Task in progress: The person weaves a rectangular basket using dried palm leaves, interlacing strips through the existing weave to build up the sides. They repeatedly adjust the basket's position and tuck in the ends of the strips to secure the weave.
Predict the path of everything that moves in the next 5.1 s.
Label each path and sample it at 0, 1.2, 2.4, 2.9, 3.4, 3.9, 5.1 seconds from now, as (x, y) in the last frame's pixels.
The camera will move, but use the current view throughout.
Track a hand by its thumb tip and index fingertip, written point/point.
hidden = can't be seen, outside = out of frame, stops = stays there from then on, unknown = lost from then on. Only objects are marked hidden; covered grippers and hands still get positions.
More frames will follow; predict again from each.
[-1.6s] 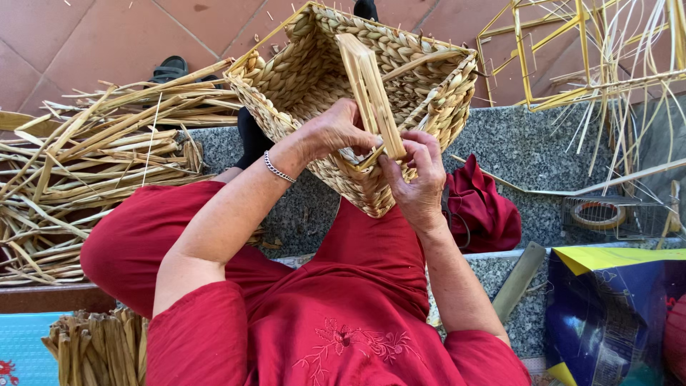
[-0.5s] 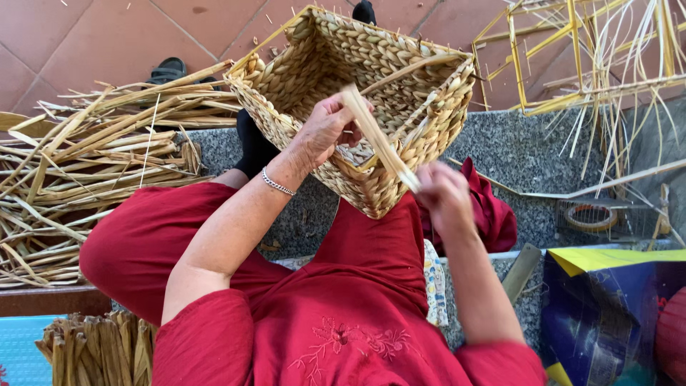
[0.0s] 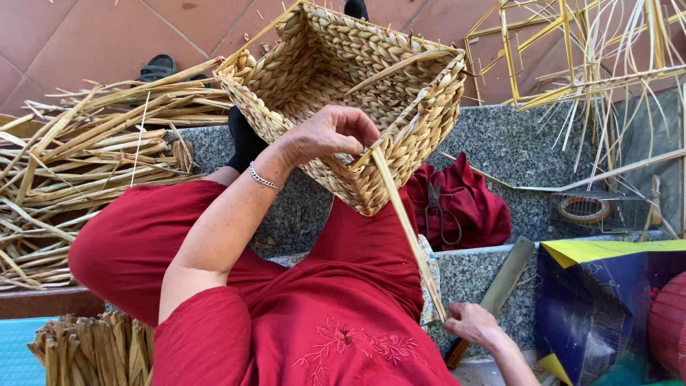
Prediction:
rectangular woven basket: (345, 96) (351, 96) (351, 93) (358, 132) (352, 133) (353, 132) (346, 97)
long dried palm leaf strip: (409, 234) (349, 172) (270, 69) (245, 30) (271, 56) (296, 70) (353, 62)
left hand: (360, 149)/(375, 139) (363, 134)/(364, 125) (210, 18)/(232, 29) outside outside (336, 127)/(338, 122) (367, 153)/(372, 142)
right hand: (449, 324)/(454, 323) (392, 157)/(408, 138) (376, 140)/(399, 119) (393, 157)/(388, 153) (393, 162)/(384, 162) (390, 160)/(386, 139) (380, 172)/(378, 162)

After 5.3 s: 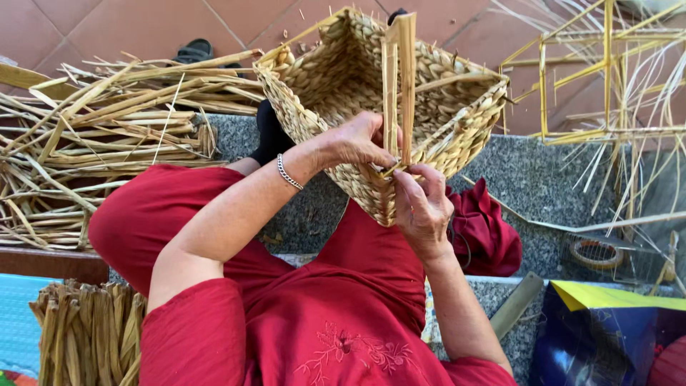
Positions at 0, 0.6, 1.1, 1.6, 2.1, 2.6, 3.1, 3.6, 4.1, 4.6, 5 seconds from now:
rectangular woven basket: (381, 104) (383, 103) (381, 105) (382, 105) (386, 102) (393, 103) (395, 102) (388, 102) (397, 107) (396, 110) (392, 107)
long dried palm leaf strip: (403, 70) (398, 72) (384, 74) (391, 151) (409, 252) (417, 231) (408, 230) (386, 180) (328, 75) (325, 85) (368, 89)
left hand: (394, 165)/(401, 148) (390, 167)/(396, 153) (391, 162)/(401, 149) (396, 161)/(399, 143) (392, 168)/(400, 156) (400, 171)/(393, 164) (394, 176)/(394, 162) (396, 154)/(389, 161) (305, 27)/(312, 34) (291, 48)/(284, 16) (377, 112)/(378, 119)
right hand: (402, 183)/(398, 171) (402, 185)/(398, 175) (397, 173)/(405, 172) (423, 246)/(428, 246) (433, 339)/(434, 335) (405, 210)/(409, 218) (402, 224)/(400, 239) (404, 163)/(404, 151) (395, 175)/(406, 155) (391, 187)/(403, 175) (390, 189)/(400, 175)

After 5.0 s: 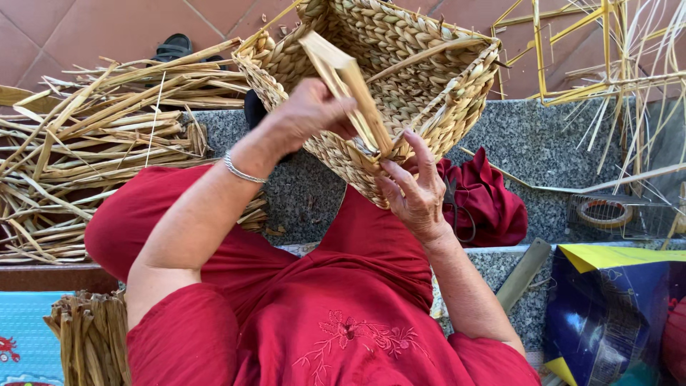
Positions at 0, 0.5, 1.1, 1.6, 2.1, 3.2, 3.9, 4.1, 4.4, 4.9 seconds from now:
long dried palm leaf strip: (343, 75) (365, 67) (398, 69) (363, 80) (371, 87) (413, 231) (393, 233) (405, 242) (364, 214) (339, 157)
left hand: (356, 99)/(359, 105) (376, 137)/(382, 126) (378, 153)/(379, 147) (378, 155)/(382, 141) (376, 141)/(385, 137) (383, 157)/(376, 152) (384, 170)/(383, 148) (384, 169)/(386, 138) (385, 175)/(381, 137) (360, 121)/(361, 98)
right hand: (379, 176)/(386, 161) (380, 175)/(389, 159) (379, 172)/(386, 160) (386, 165)/(398, 155) (397, 176)/(404, 179) (420, 232)/(418, 212) (381, 208)/(391, 224) (392, 211)/(398, 227) (355, 234)/(366, 234) (369, 186)/(420, 148)

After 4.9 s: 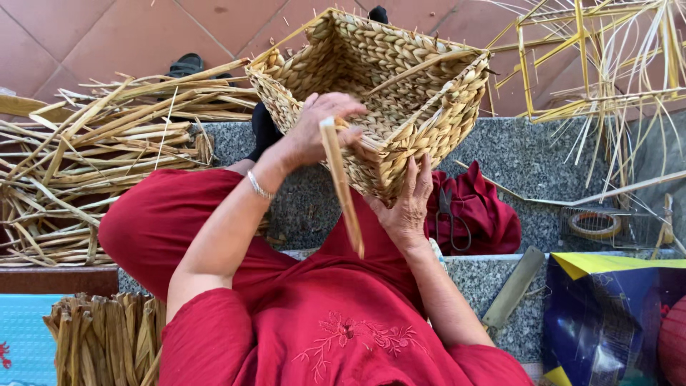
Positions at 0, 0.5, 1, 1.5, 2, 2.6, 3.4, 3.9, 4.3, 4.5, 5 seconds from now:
rectangular woven basket: (370, 99) (344, 101) (329, 159) (322, 165) (323, 165) (318, 164) (308, 179) (319, 192) (313, 180) (312, 171) (320, 169)
long dried palm leaf strip: (337, 166) (385, 151) (323, 94) (381, 98) (309, 78) (337, 17) (357, 20) (357, 44) (399, 106) (418, 148) (411, 156)
left hand: (356, 132)/(357, 112) (378, 80)/(374, 109) (346, 89)/(375, 102) (362, 131)/(359, 94) (260, 62)/(257, 57) (371, 73)/(371, 69) (387, 111)/(398, 102) (394, 109)/(401, 103) (396, 105)/(385, 111) (388, 99)/(386, 96) (395, 100)/(396, 92)
right hand: (365, 195)/(413, 158) (424, 161)/(446, 123) (424, 126)/(434, 84) (410, 99)/(414, 87) (405, 96)/(415, 90) (399, 97)/(410, 85) (397, 117)/(405, 106) (397, 121)/(406, 122) (436, 185)/(440, 187) (457, 229)/(461, 230) (428, 224)/(438, 189)

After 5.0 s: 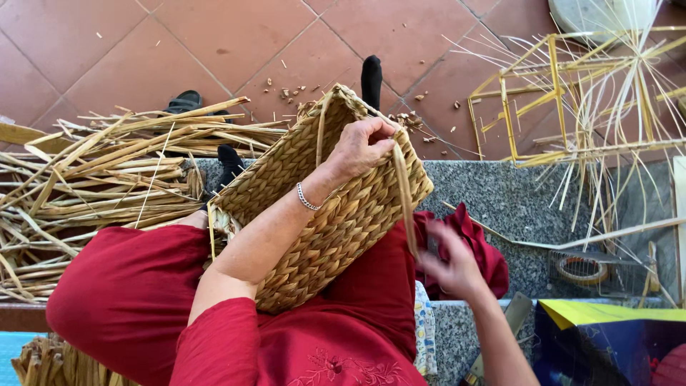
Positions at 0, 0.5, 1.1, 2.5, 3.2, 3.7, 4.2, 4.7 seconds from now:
rectangular woven basket: (319, 200) (320, 198) (326, 198) (321, 201) (312, 202) (315, 229) (336, 216) (339, 214)
long dried palm leaf strip: (405, 193) (429, 204) (454, 205) (332, 82) (362, 84) (374, 103) (413, 158) (424, 198)
left hand: (392, 142)/(393, 134) (395, 141)/(391, 135) (408, 128)/(405, 117) (310, 68)/(329, 85) (386, 139)/(384, 126) (395, 143)/(397, 142) (408, 155)/(411, 134) (416, 146)/(412, 143)
right hand: (420, 258)/(430, 225) (411, 167)/(413, 183) (443, 121)/(423, 146) (391, 159)/(394, 145) (392, 150)/(399, 143) (390, 167)/(396, 161) (427, 200)/(437, 198) (416, 200)/(422, 192)

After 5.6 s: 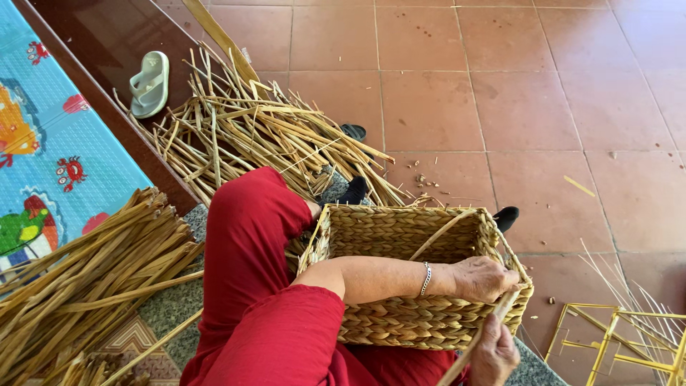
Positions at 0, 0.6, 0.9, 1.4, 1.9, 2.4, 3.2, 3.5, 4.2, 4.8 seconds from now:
rectangular woven basket: (413, 279) (413, 283) (409, 287) (405, 288) (405, 285) (402, 266) (409, 259) (414, 261) (424, 268) (414, 269)
long dried palm leaf strip: (477, 338) (459, 329) (504, 227) (471, 220) (473, 220) (487, 233) (497, 229) (517, 239) (455, 324) (448, 339)
left hand: (510, 292)/(506, 282) (510, 296)/(506, 288) (506, 265)/(505, 271) (471, 214)/(454, 181) (465, 219)/(450, 219) (486, 263)/(488, 261) (490, 264)/(491, 263) (496, 259)/(495, 263) (503, 273)/(513, 275) (478, 287)/(494, 287)
right hand: (494, 317)/(483, 319) (518, 315)/(506, 319) (518, 290)/(525, 284) (511, 289)/(529, 290) (502, 297)/(526, 288) (499, 289)/(524, 289) (493, 283)/(509, 282) (497, 289)/(506, 290) (418, 384)/(421, 381) (458, 334)/(455, 338)

